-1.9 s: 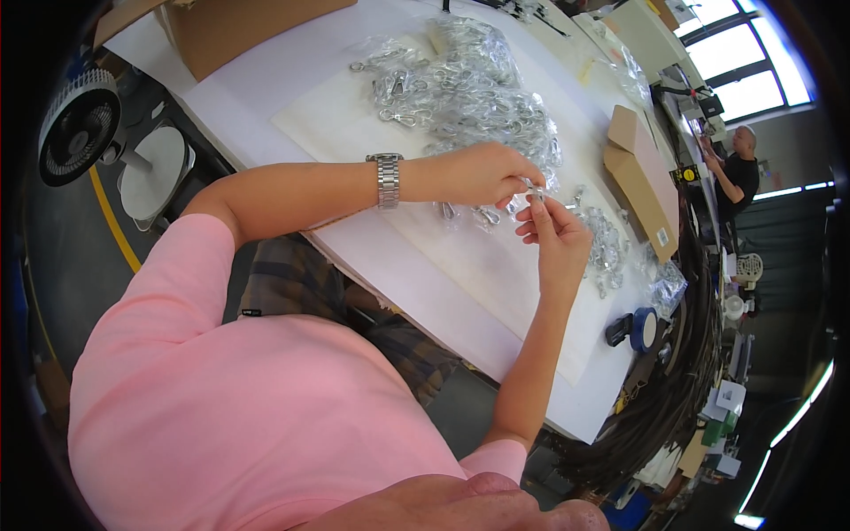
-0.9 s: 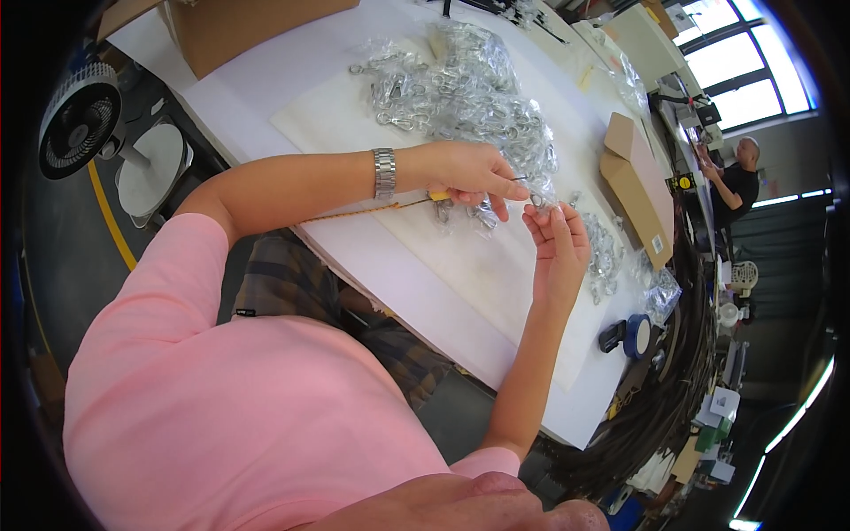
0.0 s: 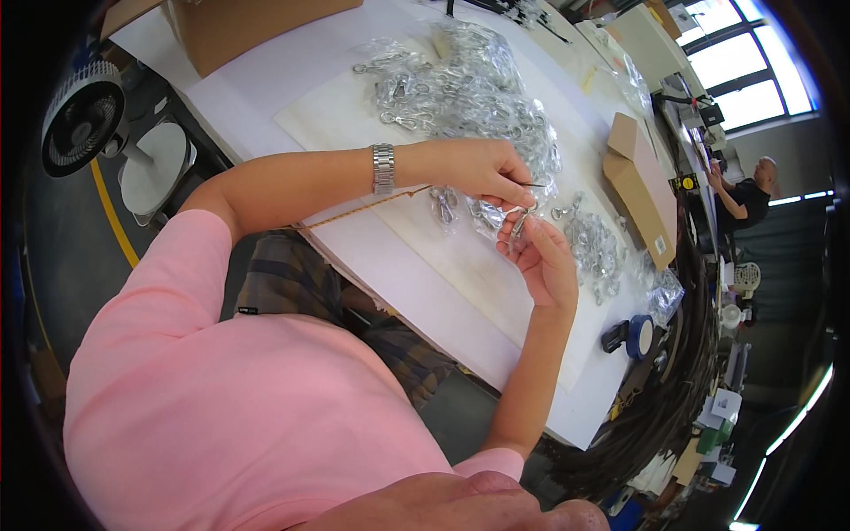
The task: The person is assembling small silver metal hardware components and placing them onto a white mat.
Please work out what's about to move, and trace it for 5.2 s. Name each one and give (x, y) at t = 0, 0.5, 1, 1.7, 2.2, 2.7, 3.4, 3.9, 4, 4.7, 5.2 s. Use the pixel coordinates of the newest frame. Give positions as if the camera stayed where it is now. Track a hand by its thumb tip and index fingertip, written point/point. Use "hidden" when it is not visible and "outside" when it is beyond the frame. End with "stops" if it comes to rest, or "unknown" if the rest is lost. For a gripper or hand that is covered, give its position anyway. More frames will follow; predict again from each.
yellow-handled awl on a cord: (494, 185) (496, 191) (496, 193) (497, 191) (503, 175) (504, 174) (524, 187) (531, 197) (502, 167) (504, 172) (493, 147)
silver snap hook with clear wrapper: (521, 223) (509, 235) (541, 216) (535, 212) (535, 204) (541, 202) (550, 207) (553, 210) (532, 208) (530, 215) (525, 203)
left hand: (532, 204)/(503, 207) (521, 211)/(496, 204) (535, 207)/(526, 208) (531, 205)/(528, 211) (533, 195)/(533, 197) (533, 188)/(534, 192) (543, 203)/(535, 193) (554, 216)/(541, 217) (535, 185)/(521, 195) (538, 201)/(529, 203) (525, 151)/(533, 162)
right hand: (535, 217)/(515, 214) (523, 216)/(503, 215) (572, 206)/(551, 192) (572, 213)/(552, 195) (577, 214)/(558, 198) (584, 216)/(564, 199) (580, 217)/(564, 200) (573, 216)/(561, 196) (556, 201)/(553, 181) (542, 211)/(520, 207) (533, 208)/(513, 213)

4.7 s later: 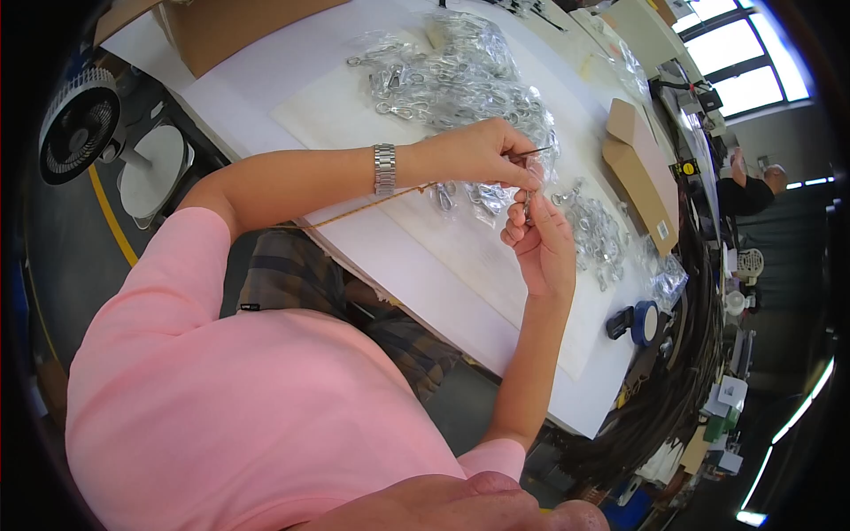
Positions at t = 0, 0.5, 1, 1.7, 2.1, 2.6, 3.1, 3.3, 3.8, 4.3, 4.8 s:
yellow-handled awl on a cord: (501, 158) (488, 133) (496, 183) (487, 138) (508, 152) (511, 161) (505, 180) (507, 178) (495, 160) (494, 168) (504, 189)
silver snap hook with clear wrapper: hidden hidden hidden hidden (501, 205) (522, 203) (526, 208) (527, 211) (526, 212) (504, 215) (532, 198)
left hand: (535, 186)/(527, 188) (520, 136)/(530, 147) (511, 191)/(533, 191) (523, 145)/(520, 155) (528, 165)/(525, 172) (529, 183)/(513, 180) (532, 197)/(504, 202) (528, 194)/(503, 201) (528, 169)/(511, 178) (521, 184)/(507, 182) (532, 207)/(531, 203)
right hand: (541, 196)/(518, 192) (531, 194)/(511, 199) (529, 193)/(512, 197) (522, 195)/(525, 187) (509, 207)/(516, 213) (535, 192)/(522, 194) (537, 191)/(527, 192) (540, 192)/(530, 193) (535, 201)/(528, 201) (515, 201)/(502, 202) (552, 190)/(542, 183)

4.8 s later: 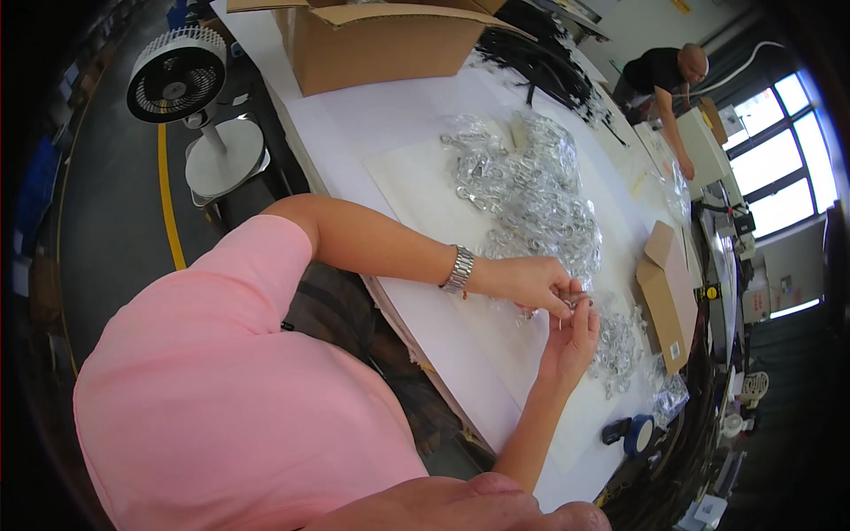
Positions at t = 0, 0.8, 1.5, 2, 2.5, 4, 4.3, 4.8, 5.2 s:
yellow-handled awl on a cord: (547, 292) (545, 291) (546, 260) (544, 261) (536, 279) (542, 271) (553, 263) (549, 269) (551, 272)
left hand: (567, 313)/(566, 309) (566, 312)/(555, 315) (577, 293)/(568, 292) (575, 286)/(575, 282) (561, 310)/(554, 307) (567, 302)/(569, 295) (577, 290)/(573, 294) (571, 300)/(566, 296) (570, 302)/(575, 302)
right hand: (587, 301)/(581, 294) (594, 308)/(580, 290) (601, 313)/(590, 296) (599, 312)/(588, 294) (599, 312)/(587, 296) (581, 302)/(570, 286) (586, 309)/(573, 302) (576, 302)/(556, 297) (576, 303)/(563, 307)

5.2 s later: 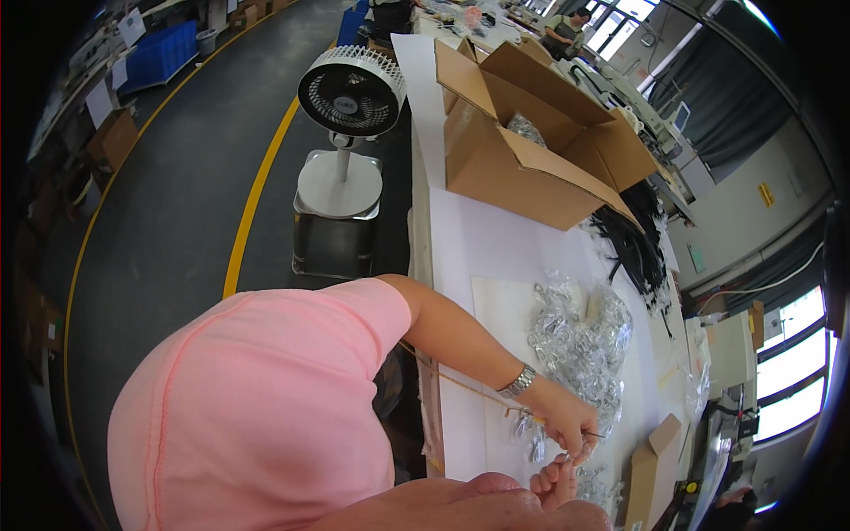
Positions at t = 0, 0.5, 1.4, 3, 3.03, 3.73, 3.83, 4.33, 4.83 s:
yellow-handled awl on a cord: (568, 427) (565, 437) (560, 435) (571, 427) (572, 424) (579, 417) (581, 416) (584, 413) (567, 412)
silver snap hook with clear wrapper: hidden hidden hidden hidden hidden (572, 440) (571, 438) (592, 441) (583, 447)
left hand: (573, 456)/(577, 457) (572, 451)/(571, 456) (568, 458)/(555, 461) (580, 440)/(573, 446) (580, 439)/(573, 446) (588, 428)/(581, 436) (590, 426)/(584, 434) (592, 422)/(585, 430) (585, 434)/(572, 435)
right hand: (574, 459)/(561, 458) (571, 461)/(559, 463) (574, 462)/(557, 465) (592, 496)/(605, 496) (586, 486)/(601, 484) (568, 437)/(584, 430) (570, 436)/(582, 432) (595, 434)/(590, 440) (595, 458)/(591, 453)

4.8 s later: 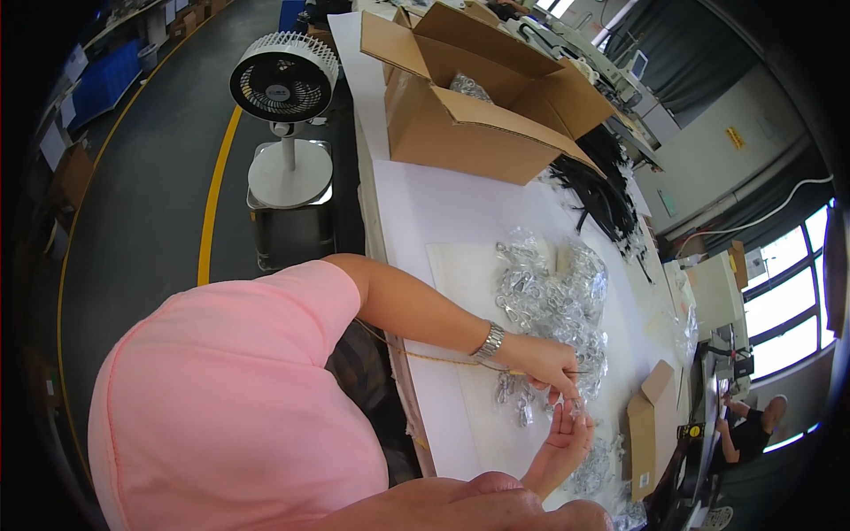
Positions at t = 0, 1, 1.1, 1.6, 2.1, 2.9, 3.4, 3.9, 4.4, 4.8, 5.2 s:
yellow-handled awl on a cord: (551, 373) (546, 381) (548, 384) (547, 381) (545, 387) (539, 395) (536, 398) (546, 377) (546, 379) (543, 395) (550, 389)
silver snap hook with clear wrapper: (574, 408) (559, 420) (564, 420) (557, 417) (546, 423) (556, 422) (557, 422) (569, 402) (566, 413) (570, 413) (553, 420)
left hand: (573, 394)/(561, 396) (563, 406)/(541, 400) (567, 407)/(542, 401) (566, 406)/(541, 403) (555, 406)/(540, 390) (562, 419)/(553, 420) (556, 425)/(544, 424) (570, 405)/(559, 404) (567, 404)/(567, 404) (565, 410)/(575, 401) (570, 412)/(560, 416)
right hand: (589, 417)/(583, 412) (561, 420)/(553, 430) (565, 422)/(555, 433) (559, 417)/(551, 414) (559, 416)/(544, 411) (578, 418)/(568, 408) (587, 423)/(577, 405) (589, 429)/(580, 414) (589, 428)/(580, 412) (579, 421)/(574, 404) (565, 418)/(570, 402)

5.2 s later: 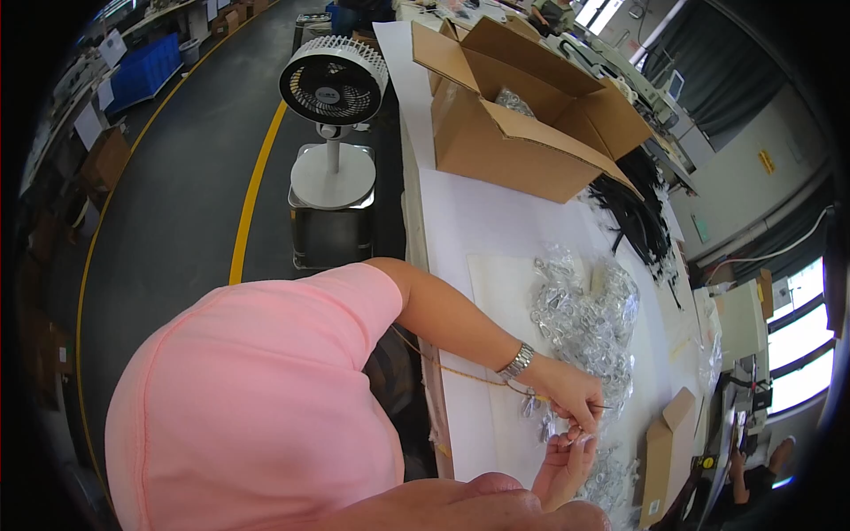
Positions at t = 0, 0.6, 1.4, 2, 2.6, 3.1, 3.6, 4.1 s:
yellow-handled awl on a cord: (575, 404) (582, 402) (571, 421) (582, 374) (585, 403) (586, 398) (570, 406) (564, 403)
silver snap hook with clear wrapper: hidden hidden hidden (581, 414) (578, 431) (594, 435) (592, 441) (576, 428)
left hand: (592, 429)/(583, 432) (592, 421)/(586, 418) (577, 430)/(580, 432) (597, 393)/(591, 400) (584, 432)/(582, 424) (596, 418)/(579, 411) (583, 436)/(572, 434) (575, 426)/(571, 429)
right hand: (587, 435)/(593, 419) (584, 432)/(572, 431) (586, 437)/(577, 431) (579, 428)/(588, 421) (584, 419)/(584, 427) (591, 428)/(583, 435) (607, 441)/(597, 443) (598, 431)/(591, 420)

